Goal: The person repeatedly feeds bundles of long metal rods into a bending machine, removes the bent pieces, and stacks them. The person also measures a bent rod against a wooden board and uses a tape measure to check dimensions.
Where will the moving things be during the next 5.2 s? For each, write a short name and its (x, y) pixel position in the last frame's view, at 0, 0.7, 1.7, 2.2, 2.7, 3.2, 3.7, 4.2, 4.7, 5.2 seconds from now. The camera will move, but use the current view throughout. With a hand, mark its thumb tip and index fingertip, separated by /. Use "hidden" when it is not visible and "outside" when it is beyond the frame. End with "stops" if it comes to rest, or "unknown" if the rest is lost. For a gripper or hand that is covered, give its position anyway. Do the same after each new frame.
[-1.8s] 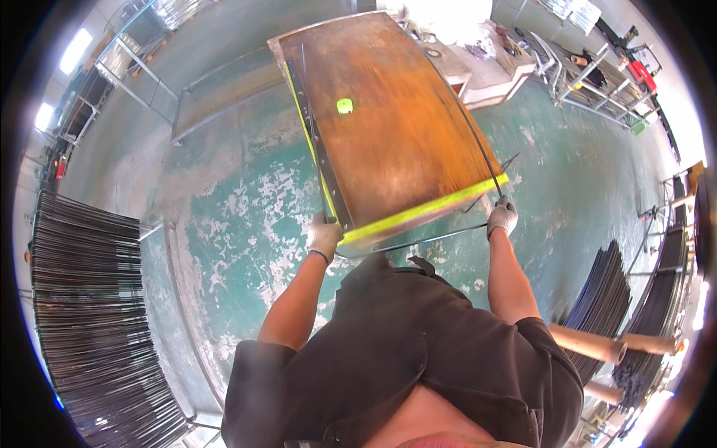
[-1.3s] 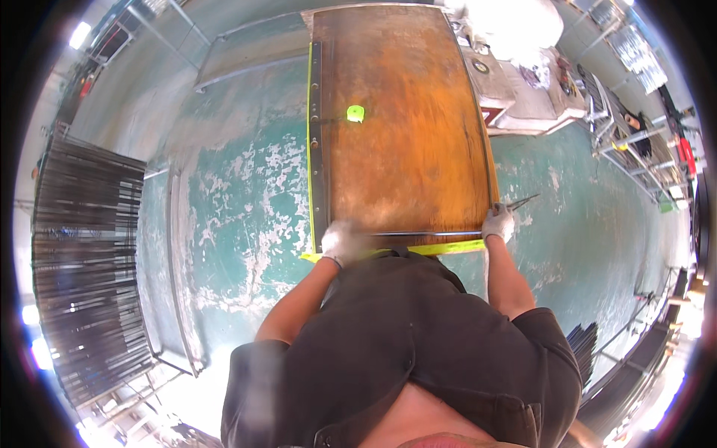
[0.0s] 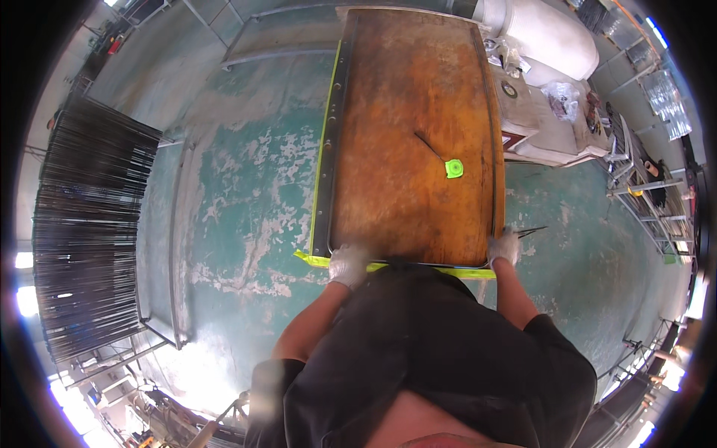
U-shaped bent black metal rod: (417, 264) (417, 266) (500, 241) (449, 262) (422, 265) (425, 267) (423, 260) (422, 263) (423, 263) (415, 263)
left hand: (364, 263)/(362, 260) (361, 261)/(361, 257) (376, 223)/(382, 221) (360, 212)/(359, 198) (351, 223)/(348, 213) (361, 252)/(363, 248) (356, 250)/(359, 247) (357, 259)/(355, 256) stops
right hand: (495, 235)/(503, 227) (490, 257)/(495, 254) (539, 271)/(553, 209) (375, 257)/(378, 242) (493, 258)/(500, 255) (489, 259)/(496, 254) (491, 251)/(497, 248) (488, 258)/(494, 256) (489, 257)/(495, 250) (452, 184)/(456, 161)

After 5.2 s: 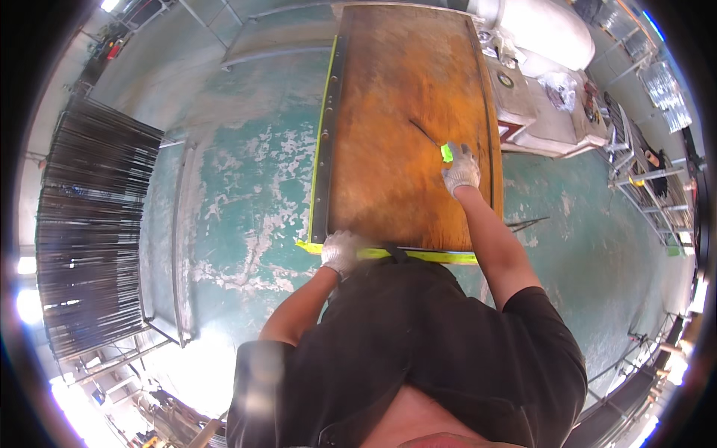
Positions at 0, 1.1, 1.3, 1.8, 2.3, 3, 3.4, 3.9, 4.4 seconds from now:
U-shaped bent black metal rod: (412, 249) (410, 249) (410, 249) (410, 249) (410, 249) (410, 249) (444, 247) (448, 265) (449, 258)
green tape measure: (448, 152) (228, 215) (216, 198) (200, 168) (243, 80) (291, 34) (286, 28) (301, 21) (309, 21)
left hand: (355, 251)/(359, 245) (243, 218)/(246, 198) (229, 205)/(236, 193) (209, 171)/(209, 173) (256, 75)/(255, 84) (297, 39)/(291, 44) (293, 32)/(287, 36) (307, 24)/(301, 28) (316, 24)/(310, 28)
right hand: (448, 171)/(452, 147) (244, 203)/(250, 204) (227, 190)/(243, 200) (351, 75)/(358, 81) (346, 133)/(353, 133) (376, 19)/(373, 22) (474, 71)/(487, 77) (481, 86)/(492, 95) (487, 83)/(493, 87)

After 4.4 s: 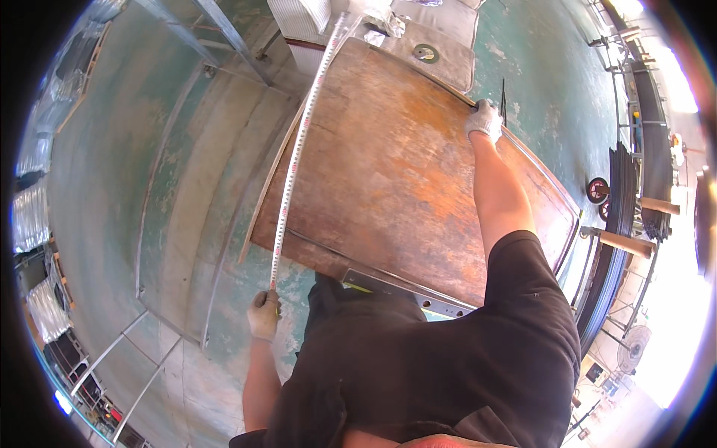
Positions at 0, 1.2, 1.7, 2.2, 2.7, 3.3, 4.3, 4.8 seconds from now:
U-shaped bent black metal rod: (568, 246) (567, 245) (552, 184) (548, 175) (585, 179) (507, 351) (542, 273) (515, 371)
green tape measure: (274, 306) (270, 302) (262, 295) (264, 298) (281, 292) (327, 221) hidden hidden
left hand: (272, 291)/(277, 299) (275, 289)/(278, 302) (269, 288)/(267, 296) (271, 290)/(270, 298) (275, 272)/(279, 276) (342, 239)/(345, 226) (485, 382)/(490, 379) (528, 397)/(527, 398)
right hand: (475, 110)/(478, 106) (445, 118)/(471, 99) (447, 115)/(472, 98) (455, 107)/(471, 101) (520, 88)/(521, 82) (619, 429)/(626, 423) outside outside

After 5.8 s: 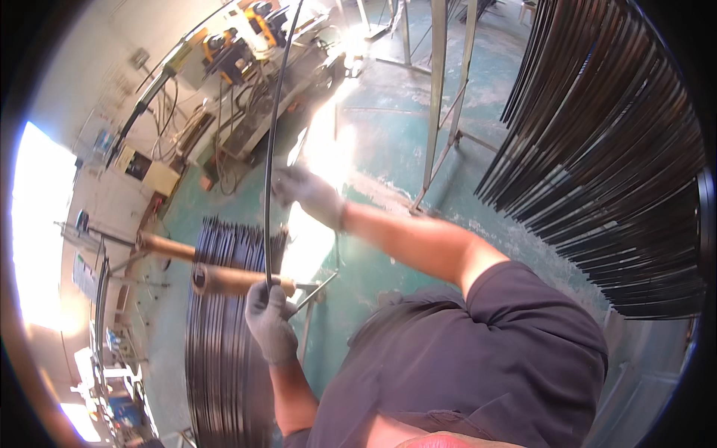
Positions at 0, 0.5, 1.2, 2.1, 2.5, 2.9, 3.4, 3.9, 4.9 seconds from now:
U-shaped bent black metal rod: (270, 190) (341, 100) outside outside hidden hidden hidden hidden hidden
left hand: (277, 285)/(279, 283) (326, 55)/(328, 60) (351, 29)/(353, 32) (378, 7)/(377, 10) (371, 10)/(370, 13) (355, 24)/(355, 27) (328, 81)/(330, 84) (286, 130)/(286, 135) (299, 231)/(304, 235)
right hand: (281, 180)/(275, 173) (348, 124)/(348, 120) (392, 2)/(397, 7) outside outside (397, 40)/(398, 41) (364, 54)/(367, 55) (284, 116)/(285, 117) (244, 259)/(235, 255)

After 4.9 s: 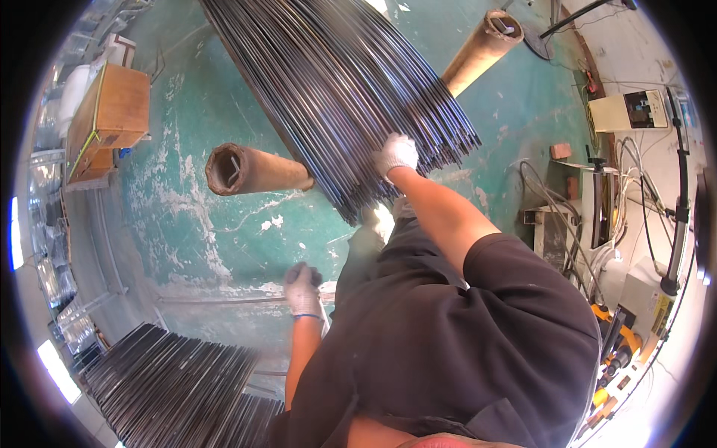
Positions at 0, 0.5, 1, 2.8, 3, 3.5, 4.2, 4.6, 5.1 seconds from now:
bundle of long straight metal rods: hidden hidden hidden (560, 347) (576, 344) (598, 339) (593, 357) (591, 367) (590, 359)
left hand: (308, 266)/(307, 262) (308, 224)/(307, 220) (343, 215)/(343, 212) (594, 272)/(593, 270) (618, 299)/(616, 293) (645, 258)/(641, 262) (632, 251)/(628, 259) (633, 276)/(628, 278) (634, 264)/(632, 269)
right hand: (377, 155)/(397, 143) (388, 153)/(399, 142) (389, 136)/(392, 146) (530, 368)/(534, 362) (546, 362)/(547, 358) (576, 387)/(574, 386) (573, 383)/(574, 386) (586, 375)/(586, 372) (580, 390)/(580, 387)

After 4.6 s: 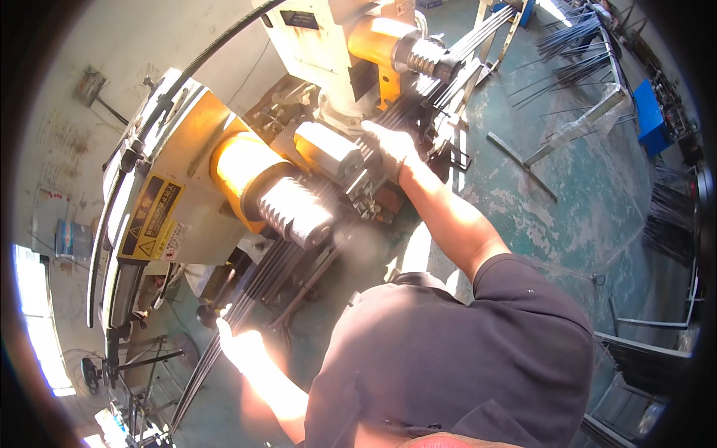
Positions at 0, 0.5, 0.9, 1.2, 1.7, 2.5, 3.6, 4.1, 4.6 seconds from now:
bundle of long straight metal rods: (353, 177) (348, 188) (352, 187) (331, 210) (222, 338) (262, 283) (322, 189) (322, 189) (360, 142)
left hand: (221, 321)/(229, 309) (215, 330)/(219, 321) (228, 318)/(234, 307) (224, 361)/(236, 357) (182, 418)/(183, 411) (178, 427)/(180, 418) (341, 328)/(339, 330) (330, 326)/(329, 327) (247, 349)/(258, 344)
right hand: (370, 129)/(366, 134) (395, 100)/(391, 99) (380, 148)/(371, 130) (404, 98)/(398, 100) (428, 215)/(428, 220) (418, 248)/(419, 260) (433, 201)/(436, 200) (434, 195)/(438, 203) (390, 87)/(384, 89)

